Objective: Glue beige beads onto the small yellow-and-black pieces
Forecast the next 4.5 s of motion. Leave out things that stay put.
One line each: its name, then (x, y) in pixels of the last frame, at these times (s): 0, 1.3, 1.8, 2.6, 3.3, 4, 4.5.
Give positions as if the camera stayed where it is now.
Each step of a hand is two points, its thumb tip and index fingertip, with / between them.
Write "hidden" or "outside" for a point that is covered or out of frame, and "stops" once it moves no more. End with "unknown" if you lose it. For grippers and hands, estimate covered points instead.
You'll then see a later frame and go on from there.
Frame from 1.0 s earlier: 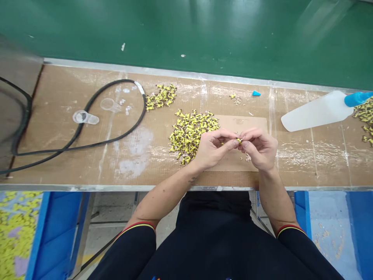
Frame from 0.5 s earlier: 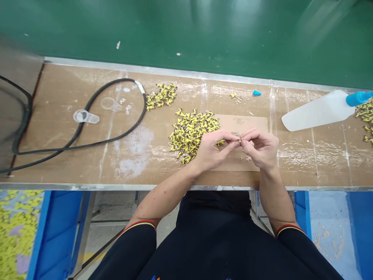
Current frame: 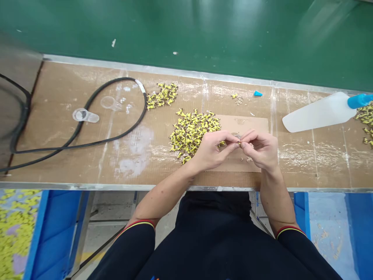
tiny beige bead: hidden hidden hidden hidden (255, 144) (245, 144) (243, 143)
left hand: (239, 145)/(239, 146) (204, 126)/(207, 119) (198, 122)/(200, 124) (197, 117)/(199, 118) (240, 143)/(239, 144) (245, 148)/(245, 146) (243, 146)/(242, 148)
right hand: (240, 143)/(242, 147) (252, 141)/(249, 138) (253, 141)/(252, 145) (257, 137)/(251, 137) (253, 148)/(258, 147) (245, 147)/(245, 144) (241, 146)/(242, 145)

